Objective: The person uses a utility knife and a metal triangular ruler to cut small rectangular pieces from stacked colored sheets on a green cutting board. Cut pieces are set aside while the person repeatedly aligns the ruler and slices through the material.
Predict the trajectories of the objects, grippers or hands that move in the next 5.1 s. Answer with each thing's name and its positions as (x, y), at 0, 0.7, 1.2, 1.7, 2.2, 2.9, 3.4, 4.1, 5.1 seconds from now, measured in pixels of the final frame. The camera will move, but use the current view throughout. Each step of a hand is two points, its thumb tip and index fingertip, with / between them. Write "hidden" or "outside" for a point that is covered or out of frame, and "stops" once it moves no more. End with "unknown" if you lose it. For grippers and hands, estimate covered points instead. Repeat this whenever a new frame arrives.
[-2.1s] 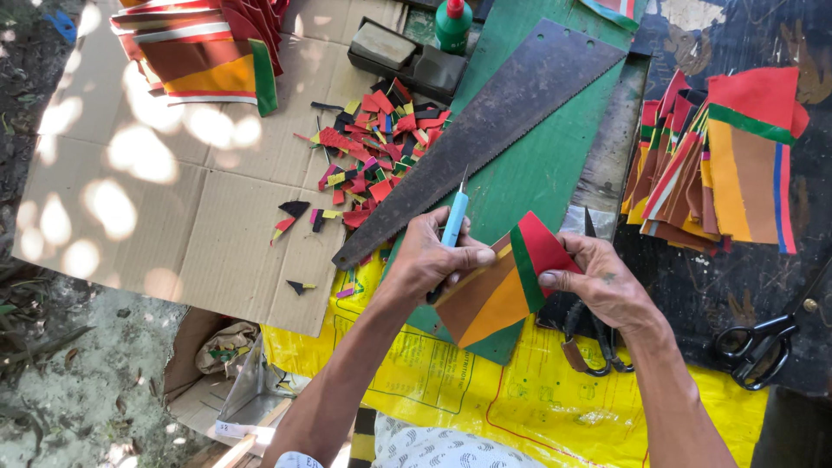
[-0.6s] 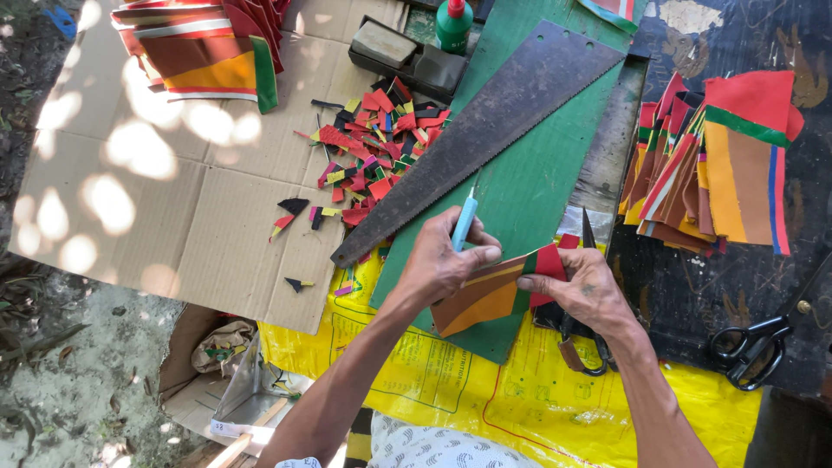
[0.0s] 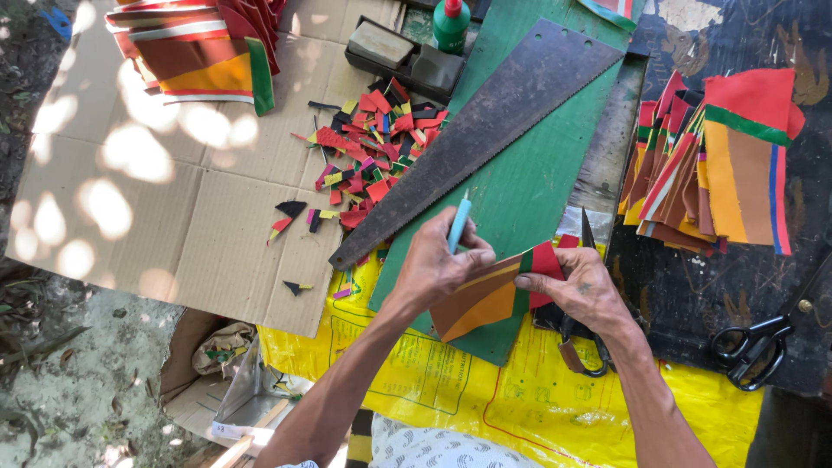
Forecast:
light blue utility knife: (459, 224) (350, 221) (312, 163) (313, 182) (394, 311) (403, 344) stops
tapered metal saw blade: (485, 127) (491, 109) (468, 101) (454, 112) (498, 167) (506, 192) stops
patchwork panel with red tip and yellow stripe: (494, 292) (570, 302) (514, 245) (492, 215) (506, 236) (513, 246) (452, 232) stops
left hand: (487, 250)/(470, 235) (369, 246)/(345, 222) (343, 214)/(314, 199) (335, 201)/(339, 207) (418, 320)/(424, 318) (425, 345)/(425, 348) (428, 343)/(427, 347) (430, 346)/(429, 356) (430, 345)/(426, 358)
right hand: (518, 282)/(517, 270) (608, 331)/(633, 303) (566, 300)/(557, 284) (521, 267)/(516, 259) (516, 259)/(526, 248) (519, 261)/(532, 249) (501, 210)/(511, 185) stops

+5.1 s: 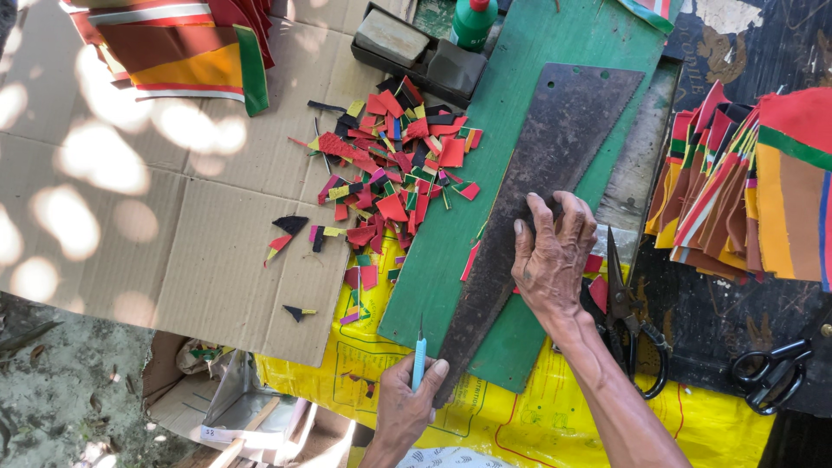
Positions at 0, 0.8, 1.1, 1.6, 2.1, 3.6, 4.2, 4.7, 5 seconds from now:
light blue utility knife: (419, 364) (418, 365) (418, 364) (417, 363) (418, 365) (471, 258) (491, 231) stops
tapered metal saw blade: (533, 202) (531, 202) (531, 201) (531, 201) (535, 200) (547, 183) (552, 175) (551, 172) (554, 168)
patchwork panel with red tip and yellow stripe: (472, 257) (537, 266) (537, 267) (536, 267) (475, 237) stops
left hand: (445, 363)/(440, 375) (444, 366)/(440, 376) (444, 364)/(441, 375) (442, 363)/(440, 374) (443, 365)/(439, 375) (476, 268)/(477, 248) (495, 235)/(499, 228) (492, 234)/(494, 228) (492, 237)/(493, 232)
right hand: (518, 225)/(530, 198) (518, 288)/(531, 204) (518, 288)/(531, 204) (517, 286)/(530, 204) (491, 262)/(534, 201) (496, 270)/(507, 222) (501, 273)/(507, 219) stops

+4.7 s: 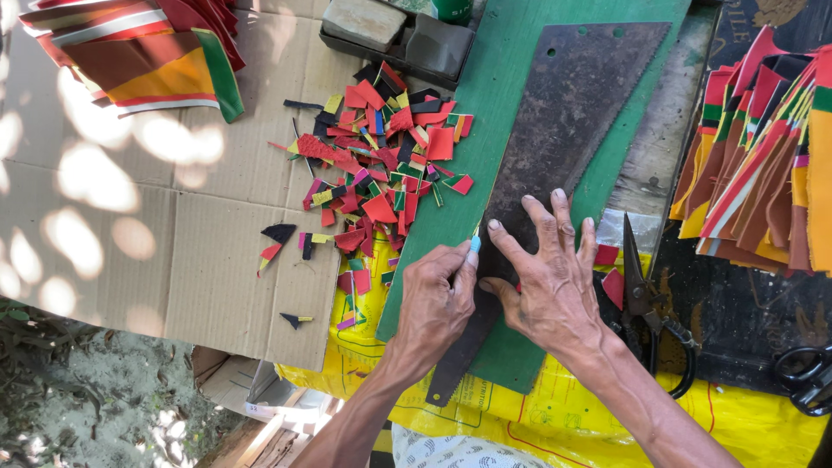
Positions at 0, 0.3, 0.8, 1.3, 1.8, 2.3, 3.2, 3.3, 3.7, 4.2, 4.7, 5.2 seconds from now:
light blue utility knife: (473, 247) (476, 248) (469, 267) (434, 314) (411, 100) (381, 69) (379, 69) (378, 73) (397, 60) (411, 69) (373, 69) (467, 236)
tapered metal saw blade: (541, 175) (544, 172) (543, 176) (530, 173) (522, 178) (516, 172) (517, 168) (518, 170) (516, 167) (518, 164) (516, 174) (527, 174)
left hand: (473, 254)/(477, 245) (474, 256)/(476, 249) (467, 282)/(471, 271) (435, 318)/(437, 299) (408, 87)/(417, 123) (385, 78)/(402, 113) (377, 71)/(393, 109) (378, 68)/(388, 79) (387, 78)/(390, 95) (399, 79)/(396, 72) (368, 64)/(385, 94) (472, 251)/(477, 233)
right hand: (489, 288)/(493, 228) (491, 285)/(494, 225) (492, 285)/(495, 226) (481, 280)/(486, 220) (477, 282)/(474, 213) (474, 279)/(474, 215) (473, 272)/(475, 208) (475, 272)/(475, 208) (476, 271)/(478, 205) (474, 271)/(476, 206) (478, 270)/(479, 209) (485, 270)/(487, 210)

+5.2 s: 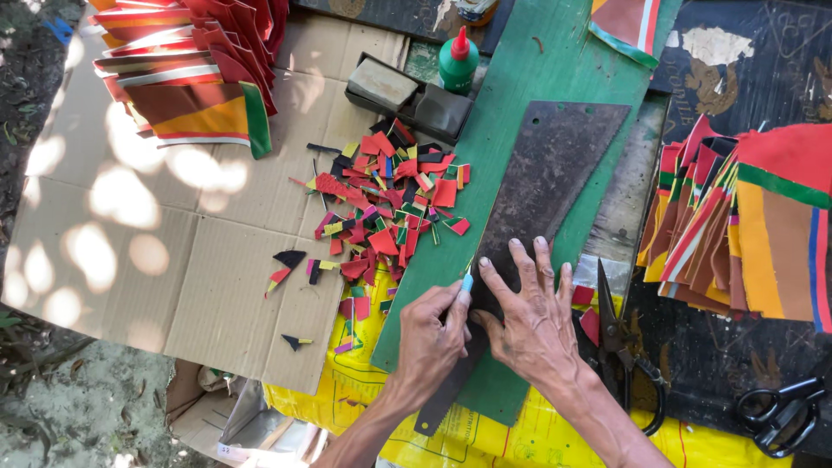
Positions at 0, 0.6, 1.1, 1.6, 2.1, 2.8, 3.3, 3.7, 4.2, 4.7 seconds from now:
light blue utility knife: (465, 285) (468, 287) (470, 292) (467, 301) (449, 351) (474, 290) (477, 287) (471, 300) (456, 342) (457, 290)
tapered metal saw blade: (523, 234) (527, 237) (532, 238) (532, 233) (537, 228) (537, 234) (541, 229) (537, 237) stops
left hand: (469, 298)/(475, 283) (467, 295)/(470, 284) (468, 302)/(470, 299) (464, 316)/(467, 311) (448, 363)/(452, 349) (473, 298)/(475, 293) (475, 302)/(478, 297) (467, 313)/(473, 301) (454, 354)/(457, 349) (466, 296)/(453, 296)

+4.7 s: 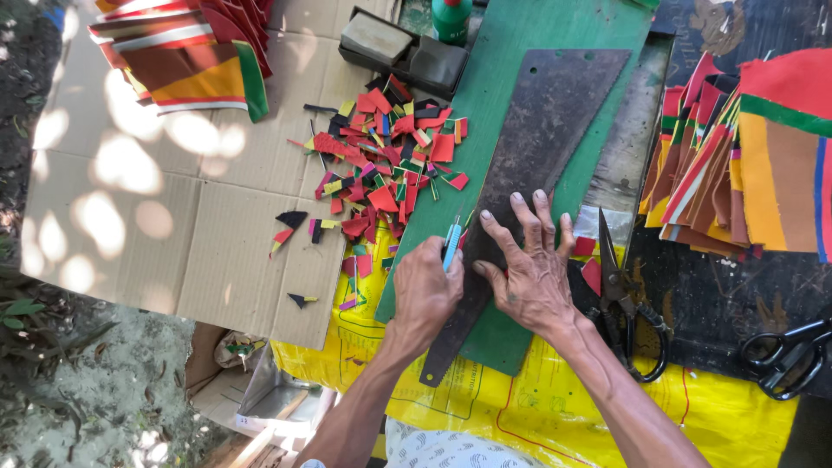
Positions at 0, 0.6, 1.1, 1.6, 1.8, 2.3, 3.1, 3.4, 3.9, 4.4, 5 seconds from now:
light blue utility knife: (451, 247) (447, 246) (378, 277) (287, 300) (252, 286) (270, 279) (372, 290) (383, 289) (395, 262) stops
tapered metal saw blade: (525, 185) (511, 188) (502, 195) (474, 157) (462, 150) (432, 136) (479, 153) (483, 148) (485, 159) stops
patchwork panel with red tip and yellow stripe: (464, 237) (464, 237) (519, 253) (493, 230) (491, 225) (499, 226) (772, 127) (788, 125) (800, 152) (754, 152) (709, 150)
small stack of patchwork panels: (744, 156) (744, 156) (744, 156) (744, 156) (744, 156) (744, 156) (744, 156) (744, 156) (744, 156) (704, 145) (711, 140)
left hand: (460, 252)/(447, 254) (457, 251)/(446, 252) (396, 281)/(387, 288) (321, 301)/(311, 301) (289, 281)/(276, 277) (300, 274)/(291, 272) (381, 302)/(368, 296) (394, 308)/(376, 299) (362, 263)/(356, 243) (722, 176)/(619, 125) (683, 171)/(667, 130)
right hand: (477, 269)/(483, 215) (473, 264)/(495, 213) (500, 260)/(521, 224) (517, 254)/(527, 219) (516, 246)/(478, 213) (503, 237)/(464, 216) (791, 124)/outside (770, 124)/outside (785, 203)/outside (801, 150)/(735, 143) (709, 145)/(687, 126)

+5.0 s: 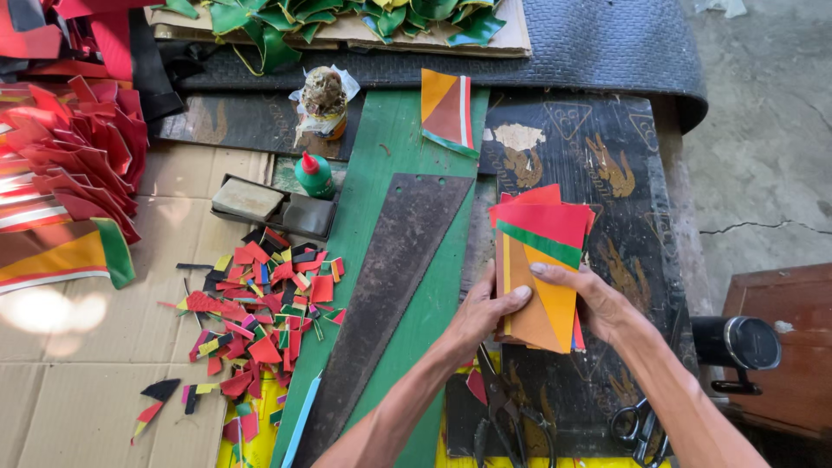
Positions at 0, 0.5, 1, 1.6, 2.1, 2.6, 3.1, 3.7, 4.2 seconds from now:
patchwork panel with red tip and yellow stripe: (542, 273) (552, 272) (559, 122) (554, 127) (572, 120) stops
small stack of patchwork panels: (541, 266) (547, 259) (537, 130) (531, 139) (545, 135) stops
patchwork panel with white and red stripes: (447, 110) (447, 110) (454, 104) (430, 95) outside stops
large stack of patchwork panels: (65, 169) (65, 169) (65, 169) (65, 169) (65, 169) (65, 169) (42, 181) (20, 188) (47, 242)
brown and orange panel with green edge: (58, 255) (58, 255) (58, 255) (58, 255) (58, 255) (58, 255) (17, 260) (19, 263) (45, 322)
left hand: (527, 291)/(515, 259) (543, 281)/(518, 225) (464, 125)/(430, 104) (400, 76)/(402, 83) (392, 201)/(378, 178) (108, 330)/(107, 319) (29, 267)/outside outside (20, 299)/outside
right hand: (540, 270)/(528, 255) (549, 254)/(542, 223) (554, 101)/(537, 99) (548, 105)/(536, 107) (587, 95)/(574, 107) (363, 117)/(369, 91) (123, 128)/(141, 130) (82, 148)/(84, 135) (128, 201)/(127, 203)

